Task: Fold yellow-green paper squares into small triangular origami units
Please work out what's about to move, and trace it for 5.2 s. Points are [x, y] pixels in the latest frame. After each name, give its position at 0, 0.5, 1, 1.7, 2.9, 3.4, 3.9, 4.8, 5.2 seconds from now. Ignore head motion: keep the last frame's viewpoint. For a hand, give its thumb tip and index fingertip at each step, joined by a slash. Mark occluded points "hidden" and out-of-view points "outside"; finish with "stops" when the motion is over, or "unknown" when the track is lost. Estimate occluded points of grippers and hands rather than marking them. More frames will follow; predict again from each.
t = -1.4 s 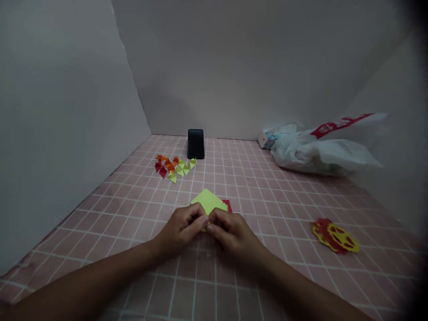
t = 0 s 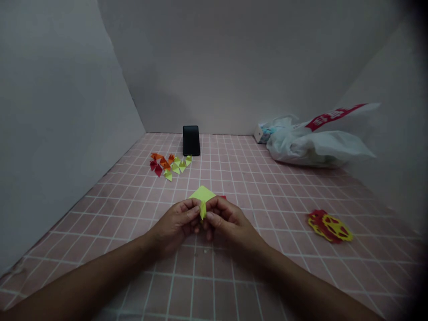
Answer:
left hand: [203, 207]/[202, 214] [204, 211]/[200, 213] [202, 214]/[200, 213] [201, 214]/[202, 218] [199, 212]/[202, 211] [199, 216]/[203, 212] [199, 216]/[204, 216] [204, 217]/[207, 214] [205, 219]/[205, 216]
right hand: [204, 214]/[204, 216] [206, 215]/[210, 220] [206, 215]/[210, 216] [207, 216]/[208, 221] [208, 211]/[214, 210] [209, 211]/[213, 209] [208, 214]/[212, 211] [207, 213]/[210, 213] [207, 220]/[209, 224]

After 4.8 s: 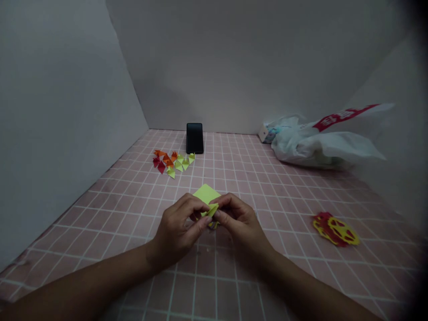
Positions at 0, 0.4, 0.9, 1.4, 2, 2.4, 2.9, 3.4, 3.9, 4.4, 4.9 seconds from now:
left hand: [208, 216]/[211, 213] [209, 217]/[209, 215] [205, 214]/[206, 210] [206, 215]/[207, 213] [206, 215]/[203, 207] [207, 213]/[204, 208] [208, 213]/[205, 209] [207, 213]/[206, 212] [207, 215]/[207, 215] [209, 215]/[207, 215] [210, 214]/[206, 211]
right hand: [212, 212]/[215, 212] [211, 218]/[212, 222] [212, 214]/[214, 219] [212, 215]/[213, 215] [209, 214]/[211, 219] [211, 213]/[215, 222] [211, 214]/[216, 223] [211, 215]/[216, 224] [211, 215]/[215, 222] [210, 215]/[215, 223] [211, 214]/[212, 221]

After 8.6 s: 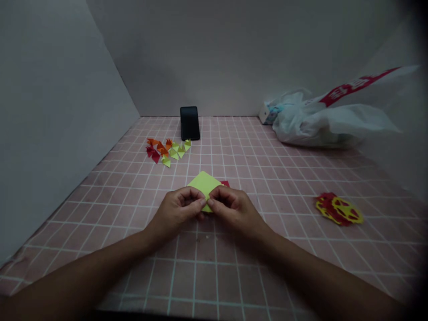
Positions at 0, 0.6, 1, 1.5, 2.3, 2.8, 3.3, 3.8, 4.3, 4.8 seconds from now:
left hand: [207, 202]/[203, 204] [206, 199]/[204, 202] [207, 201]/[203, 203] [207, 201]/[203, 200] [207, 199]/[203, 201] [207, 201]/[202, 200] [206, 200]/[202, 199] [204, 203]/[202, 198] stops
right hand: [208, 201]/[212, 209] [210, 199]/[213, 208] [208, 198]/[212, 208] [209, 198]/[211, 207] [209, 198]/[210, 207] [208, 197]/[209, 197] [205, 202]/[207, 203] [207, 205]/[211, 211] stops

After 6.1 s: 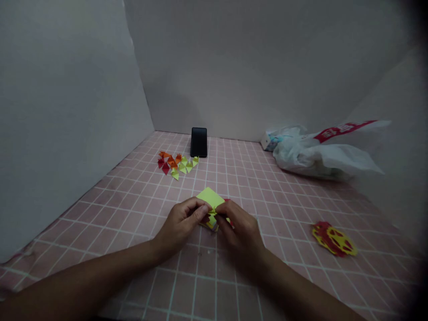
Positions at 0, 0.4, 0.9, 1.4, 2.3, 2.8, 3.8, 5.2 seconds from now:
left hand: [208, 208]/[212, 214] [210, 208]/[211, 215] [210, 212]/[208, 217] [211, 212]/[210, 216] [208, 212]/[208, 215] [207, 215]/[211, 218] [205, 222]/[211, 226] [206, 212]/[209, 216]
right hand: [218, 216]/[214, 221] [220, 213]/[215, 220] [214, 216]/[213, 219] [216, 214]/[213, 221] [217, 214]/[217, 217] [218, 214]/[217, 219] [221, 209]/[221, 214] [216, 214]/[218, 220]

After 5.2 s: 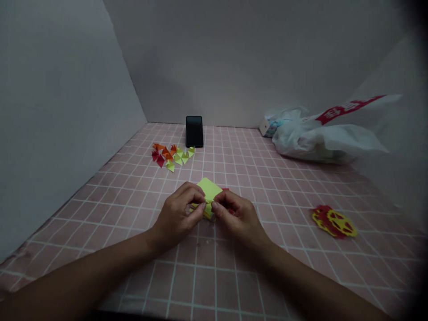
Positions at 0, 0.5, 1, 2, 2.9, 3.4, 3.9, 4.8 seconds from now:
small folded yellow-green origami paper: [209, 206] [209, 205] [206, 197] [209, 207] [209, 206] [209, 209] stops
left hand: [202, 203]/[205, 207] [202, 203]/[204, 205] [199, 193]/[196, 194] [205, 202]/[206, 205] [207, 201]/[205, 201] [206, 202]/[207, 203] [204, 197]/[204, 197] [206, 201]/[203, 205]

